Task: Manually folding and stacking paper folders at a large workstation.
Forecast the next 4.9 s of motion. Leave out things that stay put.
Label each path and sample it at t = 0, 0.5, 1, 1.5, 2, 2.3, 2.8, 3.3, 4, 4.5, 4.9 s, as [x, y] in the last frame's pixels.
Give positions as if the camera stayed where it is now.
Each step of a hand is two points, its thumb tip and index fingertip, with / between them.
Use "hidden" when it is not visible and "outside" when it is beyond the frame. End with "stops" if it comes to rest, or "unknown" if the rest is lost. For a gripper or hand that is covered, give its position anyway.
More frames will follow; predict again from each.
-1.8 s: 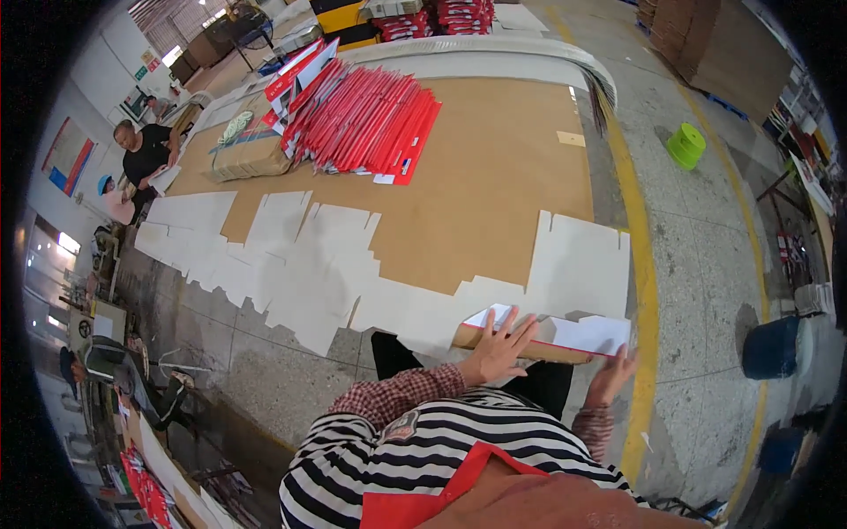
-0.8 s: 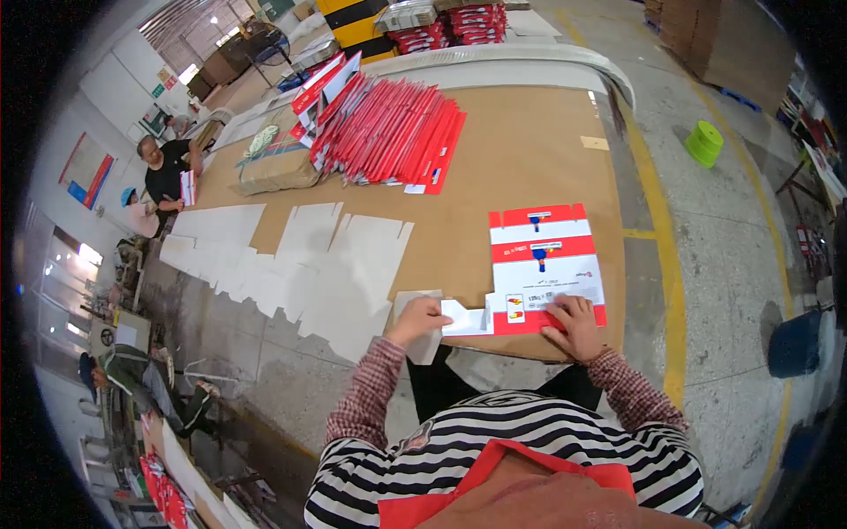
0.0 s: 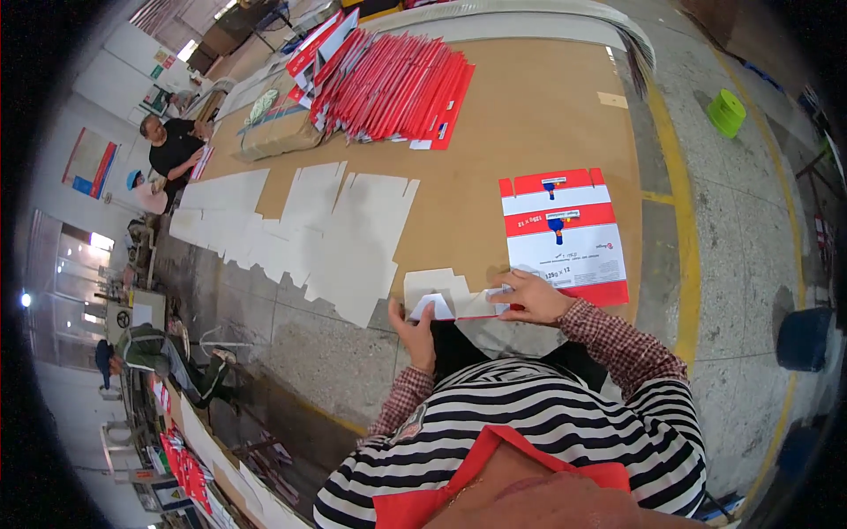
red and white paper folder: [559, 242] [563, 246] [568, 247] [567, 241] [540, 189] [502, 170] [457, 113] stops
red and white paper folder: [367, 238] [367, 238] [367, 238] [367, 238] [367, 238] [367, 238] [367, 238] [369, 223] [589, 261] [598, 232] [591, 195]
red and white paper folder: [308, 214] [308, 214] [308, 214] [308, 214] [308, 214] [308, 214] [308, 214] [308, 214] [417, 252] [431, 236] [432, 240]
left hand: [429, 306]/[400, 294] [475, 294]/[465, 272] [516, 309]/[502, 245] [519, 287]/[508, 243] [534, 271]/[523, 239] [477, 299]/[464, 266] [461, 289]/[459, 273] [345, 288]/[345, 281] [505, 339]/[495, 313] [399, 358]/[423, 352] [342, 345]/[339, 341]
right hand: [504, 318]/[493, 300] [495, 322]/[486, 303] [549, 293]/[536, 258] [564, 304]/[557, 284] [560, 258]/[572, 230] [564, 171]/[554, 146] [495, 128]/[498, 118] [551, 223]/[546, 201] [648, 335]/[634, 313] [660, 302]/[652, 287] [682, 214]/[682, 208]

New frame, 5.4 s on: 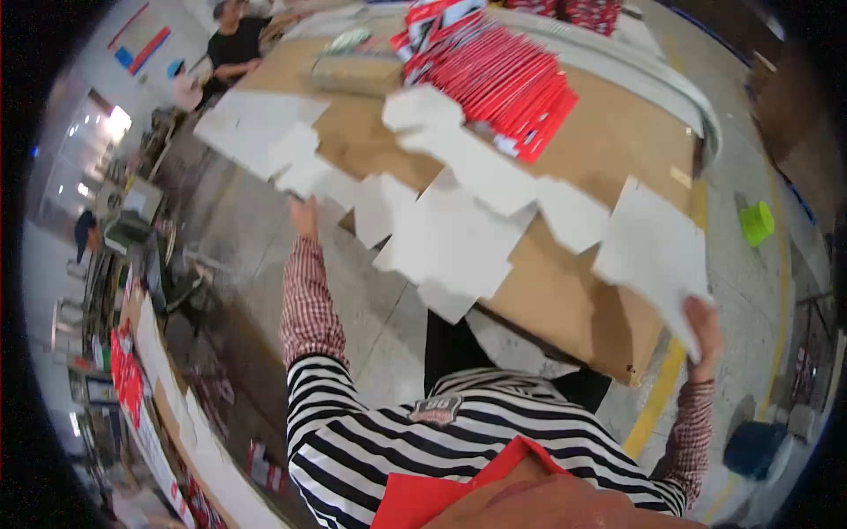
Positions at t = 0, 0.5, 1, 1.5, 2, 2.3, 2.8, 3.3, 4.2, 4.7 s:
red and white paper folder: [642, 251] [643, 305] [655, 311] [659, 322] [657, 320] [681, 355] [666, 322] [640, 291] [636, 310] [636, 307]
red and white paper folder: [450, 238] [474, 213] stops
left hand: [309, 193]/[295, 190] [572, 344]/[593, 327] [592, 333]/[600, 327] [558, 349]/[574, 327] [577, 376]/[609, 348] [591, 405]/[631, 371] [561, 323]/[560, 313] [530, 289]/[521, 284] [496, 318]/[485, 287] [495, 308]/[490, 281]
right hand: [690, 323]/[688, 308] [643, 387]/[648, 367] [652, 371]/[672, 356] [630, 367]/[626, 343] [655, 372]/[668, 356] [658, 383]/[663, 378] [657, 350]/[686, 326] [595, 328]/[606, 314] [558, 353]/[561, 326] [556, 354]/[558, 327]

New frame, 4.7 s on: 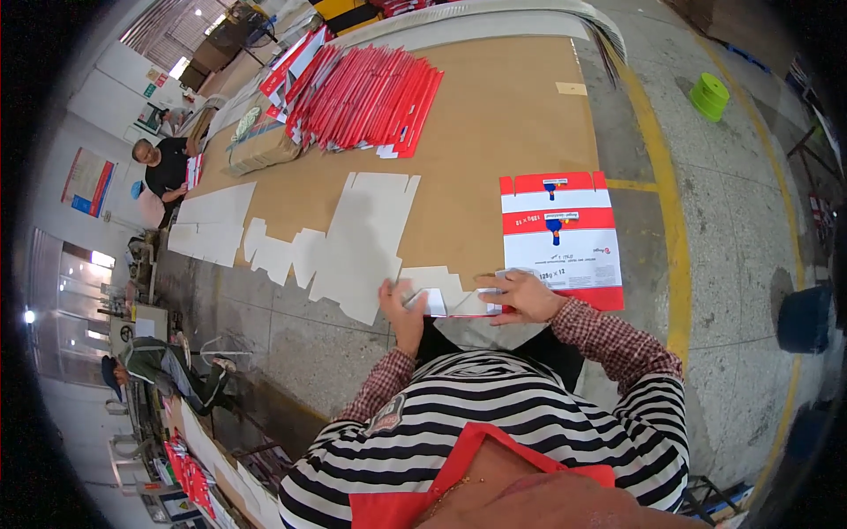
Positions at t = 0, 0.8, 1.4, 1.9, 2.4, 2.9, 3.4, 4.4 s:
red and white paper folder: [556, 245] [550, 246] [559, 246] [572, 210] [490, 122] [416, 131] stops
red and white paper folder: [360, 238] [360, 238] [360, 238] [360, 238] [360, 238] [372, 238] [559, 247] [561, 259]
left hand: [430, 306]/[412, 285] [501, 315]/[494, 249] [515, 288]/[506, 243] [522, 259]/[514, 229] [367, 340]/[354, 313] [369, 307]/[373, 293] [513, 319]/[525, 290] [518, 324]/[517, 297]
right hand: [495, 325]/[485, 299] [520, 305]/[508, 269] [531, 313]/[526, 280] [545, 275]/[568, 257] [543, 130]/[542, 110] [470, 171]/[458, 139] [614, 324]/[609, 308] [541, 321]/[541, 288]

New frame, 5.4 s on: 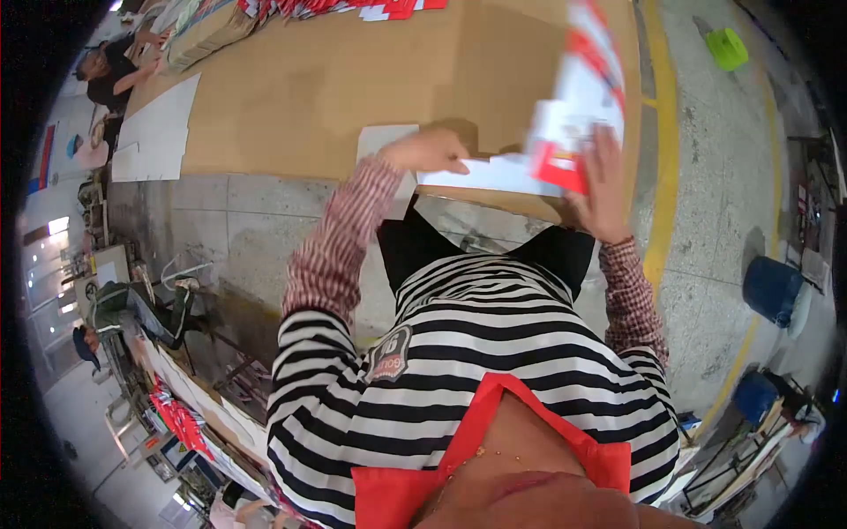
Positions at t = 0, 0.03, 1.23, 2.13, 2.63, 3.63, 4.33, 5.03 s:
red and white paper folder: [580, 112] [565, 111] [553, 131] [556, 128] [564, 118] outside hidden hidden
stack of white folder blanks: [155, 135] [155, 135] [155, 135] [155, 135] [155, 135] [155, 135] [155, 135] [176, 127]
left hand: [458, 177]/[453, 169] [460, 170]/[453, 164] [422, 185]/[407, 175] [495, 185]/[487, 126] [494, 141]/[502, 116] [395, 126]/[374, 109] [157, 200]/[169, 200] [156, 168]/[160, 173]
right hand: [563, 186]/[568, 143] [553, 189]/[557, 145] [478, 214]/[469, 185] [521, 200]/[511, 160] [651, 190]/[661, 182] outside [222, 91]/[227, 73] [218, 92]/[225, 71]

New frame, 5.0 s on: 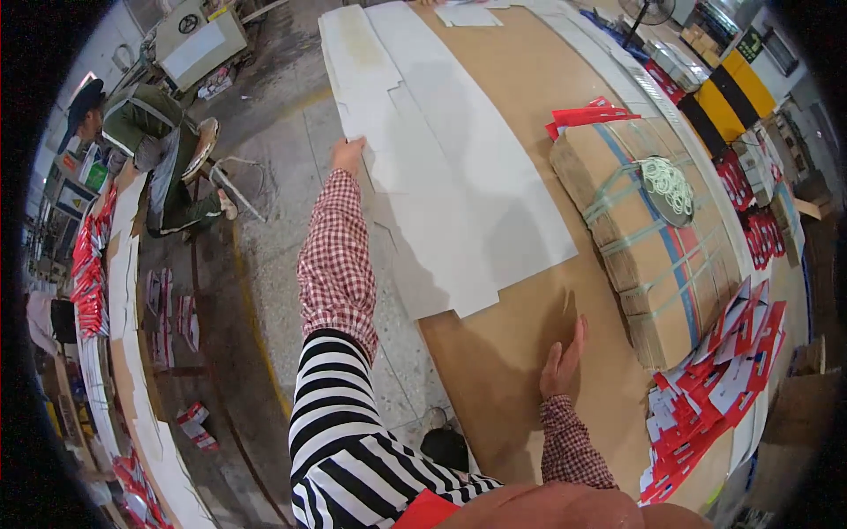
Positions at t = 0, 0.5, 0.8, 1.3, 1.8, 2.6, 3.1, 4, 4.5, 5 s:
stack of white folder blanks: [457, 185] [468, 292] [512, 409] [527, 465] [530, 445] [551, 516] stops
left hand: [364, 135]/[356, 138] [362, 243]/[358, 237] [405, 369]/[398, 356] [437, 432]/[429, 418] [444, 421]/[438, 407] outside outside outside outside outside
right hand: [559, 342]/[583, 318] [553, 468]/[575, 441] outside/[615, 520] outside outside/[628, 526] [617, 528]/[634, 517] outside outside outside outside

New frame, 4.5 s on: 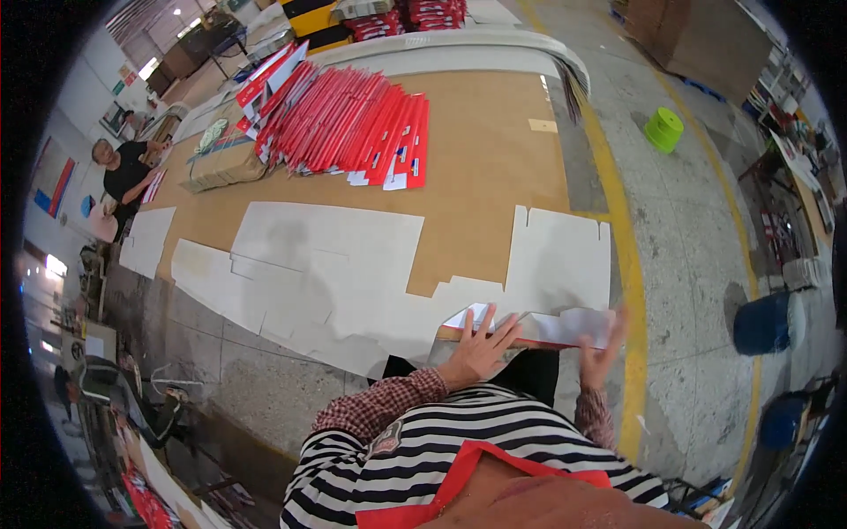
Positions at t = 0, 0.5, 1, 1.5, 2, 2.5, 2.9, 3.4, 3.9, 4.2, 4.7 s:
red and white paper folder: [549, 278] [552, 271] [542, 264] [546, 267] [543, 273] [547, 272] [553, 269] [551, 267] [512, 189] [478, 153] [419, 129]
left hand: [503, 365]/[519, 326] [487, 365]/[500, 330] [437, 302]/[429, 298] [450, 327]/[459, 304] [418, 321]/[385, 297] [462, 308]/[457, 304] [498, 335]/[490, 274] [496, 289]/[496, 260] [468, 292]/[453, 256] [397, 362]/[373, 317] [358, 346]/[364, 331]
right hand: [585, 334]/[607, 311] [542, 322]/[527, 292] [529, 321]/[534, 293] [479, 318]/[476, 281] [486, 345]/[477, 314] [490, 344]/[477, 312] [527, 329]/[523, 289] [556, 322]/[566, 295] [565, 246]/[567, 217] [531, 154]/[520, 135] [443, 154]/[440, 143]

